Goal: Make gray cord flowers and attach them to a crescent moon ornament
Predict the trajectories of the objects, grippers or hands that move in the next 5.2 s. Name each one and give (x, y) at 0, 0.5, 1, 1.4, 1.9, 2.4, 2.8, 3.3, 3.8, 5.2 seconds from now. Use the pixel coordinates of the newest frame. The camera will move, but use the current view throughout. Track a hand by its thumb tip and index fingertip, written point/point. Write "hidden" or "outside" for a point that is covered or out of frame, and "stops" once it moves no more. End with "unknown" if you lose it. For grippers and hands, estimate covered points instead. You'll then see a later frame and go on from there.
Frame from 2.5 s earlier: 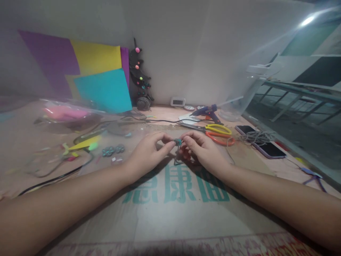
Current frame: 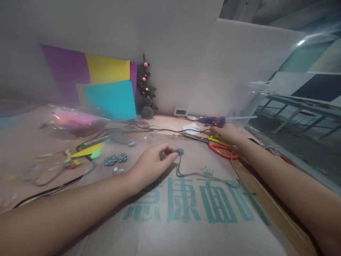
blue hot glue gun: (214, 122) (221, 131) (215, 158) stops
right hand: (210, 128)/(211, 130) (209, 138)/(208, 139) (202, 162)/(205, 165) (202, 162)/(211, 164) (203, 162)/(208, 164) (202, 162)/(210, 165) (202, 164)/(209, 166) (204, 161)/(213, 165) stops

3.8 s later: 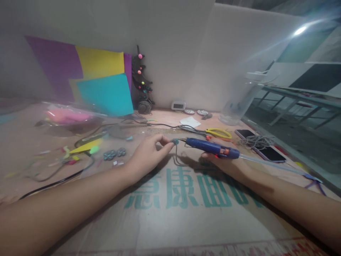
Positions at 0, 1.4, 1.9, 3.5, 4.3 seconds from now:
blue hot glue gun: (212, 149) (211, 149) (211, 148) (224, 127) (206, 114)
right hand: (202, 153)/(209, 155) (201, 153)/(209, 154) (202, 153)/(208, 153) (214, 132)/(209, 136) (205, 119)/(211, 121)

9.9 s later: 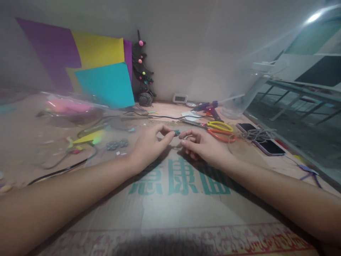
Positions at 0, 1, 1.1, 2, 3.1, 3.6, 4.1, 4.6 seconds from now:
gray cord with coiled end: (177, 133) (180, 137) (180, 137) (182, 138) (180, 136) (180, 136) (181, 135) (179, 139)
left hand: (173, 133)/(171, 137) (176, 138)/(180, 140) (176, 138)/(180, 141) (182, 140)/(180, 139) (179, 136)/(179, 139) (180, 137)/(179, 140) (182, 137)/(179, 136) (179, 135)/(178, 142)
right hand: (179, 142)/(180, 140) (182, 133)/(183, 141) (182, 133)/(183, 140) (181, 135)/(183, 140) (184, 132)/(179, 133) (180, 137)/(178, 135) (180, 135)/(184, 139) (180, 140)/(183, 140)

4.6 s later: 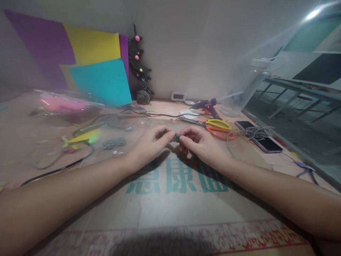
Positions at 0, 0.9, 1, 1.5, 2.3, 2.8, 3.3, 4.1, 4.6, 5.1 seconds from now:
left hand: (177, 133)/(176, 140) (173, 125)/(174, 137) (173, 127)/(175, 138) (176, 137)/(173, 141) (177, 136)/(176, 143) (175, 131)/(175, 139) (175, 136)/(174, 139) (177, 138)/(173, 142) (179, 140)/(179, 127) (179, 140)/(178, 136)
right hand: (178, 138)/(181, 138) (177, 139)/(181, 140) (178, 137)/(181, 139) (181, 133)/(181, 135) (179, 135)/(182, 137) (179, 133)/(182, 136) (183, 129)/(181, 129) (179, 136)/(180, 139) stops

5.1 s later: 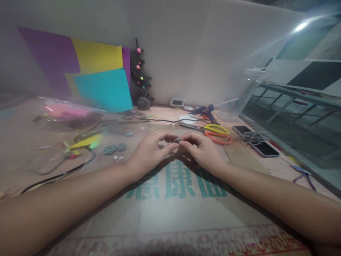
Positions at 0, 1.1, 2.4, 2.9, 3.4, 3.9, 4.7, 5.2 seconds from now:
gray cord with coiled end: (178, 142) (179, 137) (173, 135) (173, 136) (174, 136) (174, 136) (174, 136) (178, 138)
left hand: (178, 145)/(177, 141) (170, 138)/(174, 139) (171, 138)/(167, 142) (172, 138)/(168, 142) (172, 138)/(169, 142) (172, 138)/(170, 141) (173, 138)/(170, 142) (176, 142)/(174, 144)

